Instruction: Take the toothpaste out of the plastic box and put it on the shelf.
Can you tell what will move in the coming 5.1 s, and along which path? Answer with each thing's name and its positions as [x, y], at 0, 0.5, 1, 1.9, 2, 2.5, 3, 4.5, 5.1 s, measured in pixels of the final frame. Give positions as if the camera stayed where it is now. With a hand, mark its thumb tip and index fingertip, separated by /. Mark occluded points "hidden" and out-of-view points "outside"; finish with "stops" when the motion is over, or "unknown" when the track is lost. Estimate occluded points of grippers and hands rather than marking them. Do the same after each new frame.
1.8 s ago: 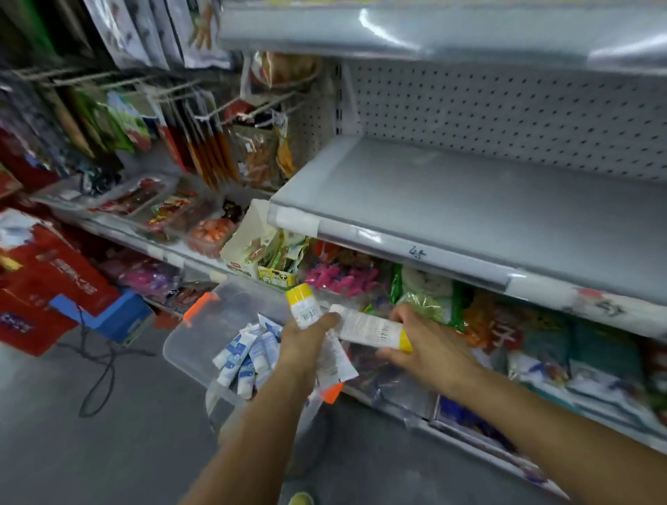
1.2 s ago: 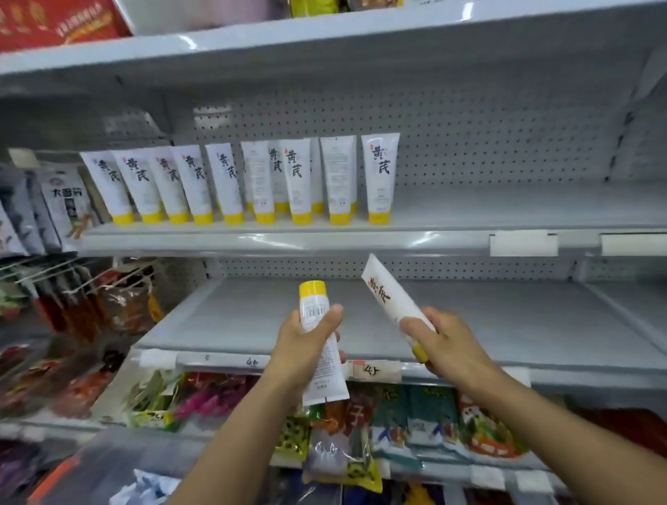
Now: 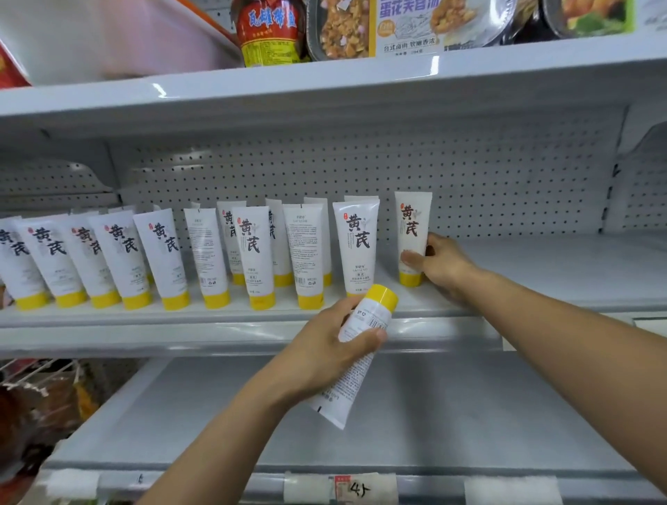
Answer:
white tube with yellow cap: [413, 237] [414, 194] stops
white tube with yellow cap: [356, 356] [371, 354] [401, 346] [418, 247] [418, 250] [419, 244] stops
left hand: [385, 326]/[384, 301] [387, 322]/[398, 296] [423, 313]/[400, 300] [369, 307]/[370, 310] [372, 307]/[373, 311] [386, 325]/[384, 325] [242, 503]/[237, 485] outside outside
right hand: [402, 254]/[405, 242] [428, 262]/[418, 223] [420, 311]/[401, 280] [402, 290]/[405, 274] [405, 294]/[407, 276] [446, 298]/[446, 269] [307, 461]/[295, 443] outside outside

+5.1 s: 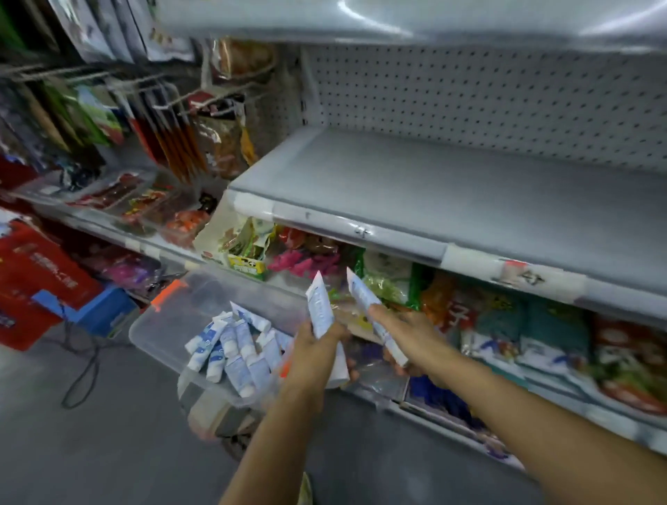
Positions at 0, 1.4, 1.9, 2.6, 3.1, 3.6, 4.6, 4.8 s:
white and blue tube: [375, 315] hidden outside outside outside stops
white and blue tube: [325, 325] outside outside outside hidden outside outside outside
left hand: [347, 331]/[341, 328] outside outside outside unknown
right hand: [368, 307]/[377, 345] outside outside outside outside outside outside outside

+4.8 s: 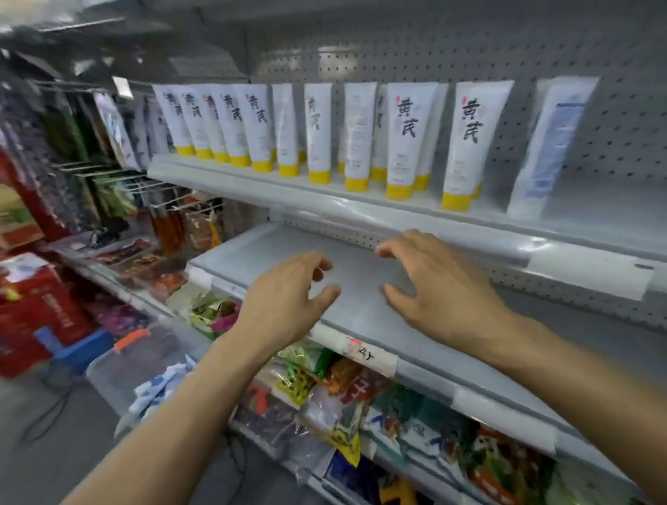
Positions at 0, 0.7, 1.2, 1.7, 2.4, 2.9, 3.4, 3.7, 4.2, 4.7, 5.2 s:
white and blue tube: hidden [163, 368] [205, 414] [184, 382] [311, 403] [648, 330] outside [629, 139] [625, 141] outside outside
white and blue tube: hidden [149, 379] [183, 420] [161, 381] [272, 396] [463, 295] [493, 168] [511, 160] [516, 157] [535, 147] [626, 127]
left hand: [342, 282]/[333, 263] [146, 373]/[141, 372] [176, 418]/[166, 440] [182, 390]/[177, 398] [299, 404]/[305, 382] [493, 299]/[457, 299] [505, 213]/[491, 185] [536, 197]/[506, 168] [535, 193]/[505, 160] [549, 176]/[529, 149] [564, 195]/[545, 165]
right hand: [379, 278]/[375, 245] [172, 363]/[181, 361] [191, 426]/[205, 428] [175, 390]/[184, 398] [313, 427]/[314, 392] [567, 357]/[566, 313] [624, 176]/[640, 154] [586, 182]/[604, 161] [580, 184]/[592, 166] [546, 210]/[550, 180] [572, 192]/[589, 154]

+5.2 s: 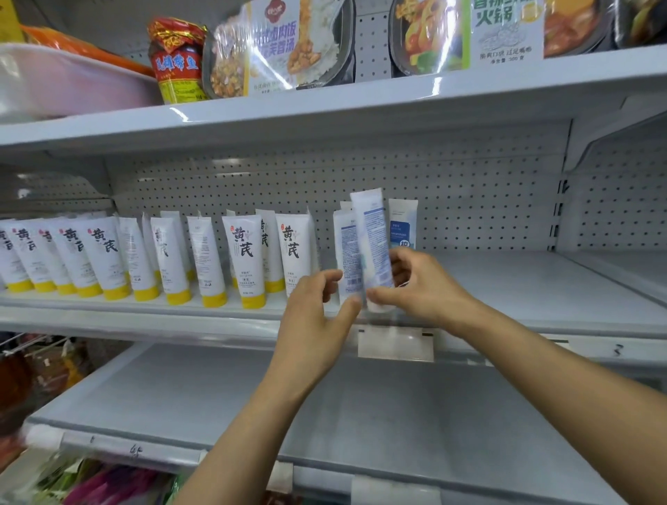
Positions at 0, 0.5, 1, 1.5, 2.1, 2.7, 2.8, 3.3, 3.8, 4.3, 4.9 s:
white and blue tube: [374, 248] [398, 259] [398, 257] [395, 250] stops
left hand: [357, 296]/[343, 272] [346, 306]/[337, 287] [354, 301]/[345, 280] [302, 358]/[291, 335] outside outside outside outside outside outside outside
right hand: [364, 291]/[369, 261] [389, 297]/[387, 269] [393, 298]/[403, 270] [357, 350]/[345, 319] outside/[24, 500] outside outside outside outside outside outside

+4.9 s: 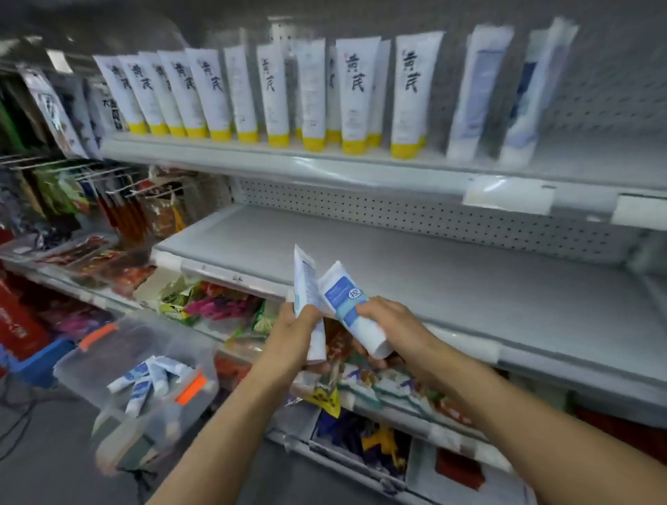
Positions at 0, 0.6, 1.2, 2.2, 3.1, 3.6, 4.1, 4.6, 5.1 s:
white and blue tube: [354, 309] outside [620, 87] [587, 95] [620, 50] [643, 18] stops
white and blue tube: [308, 302] [554, 150] [541, 108] [564, 82] [666, 51] [633, 85] [642, 84] stops
left hand: [317, 312]/[318, 311] [580, 174]/[567, 145] [586, 139]/[529, 114] [600, 121]/[541, 94] [584, 120]/[563, 104] [552, 124]/[540, 110] [550, 136]/[537, 125] [435, 199]/[422, 179] [118, 278]/[113, 271]
right hand: [356, 308]/[355, 321] outside/[657, 150] [574, 131]/[593, 108] [581, 134]/[603, 113] [597, 132]/[596, 105] [581, 152]/[576, 125] [610, 143]/[619, 119] [501, 188]/[489, 158] [184, 266]/[179, 259]

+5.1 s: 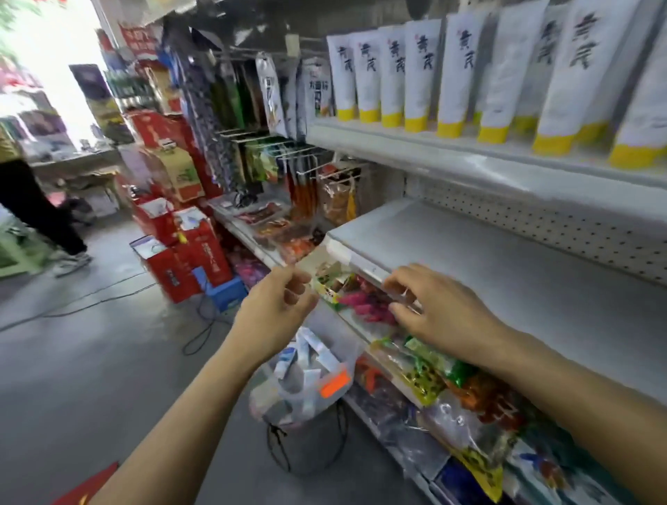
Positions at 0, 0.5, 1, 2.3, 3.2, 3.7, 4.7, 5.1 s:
white and blue tube: hidden [275, 312] [293, 333] [322, 355] hidden hidden hidden hidden
white and blue tube: hidden [262, 323] [283, 344] [291, 352] hidden hidden hidden hidden
left hand: [316, 291]/[312, 281] [265, 311]/[263, 310] [285, 349]/[272, 342] [300, 363]/[298, 357] unknown
right hand: [388, 300]/[382, 288] [296, 319]/[298, 316] [296, 346]/[296, 337] [327, 355]/[324, 366] unknown

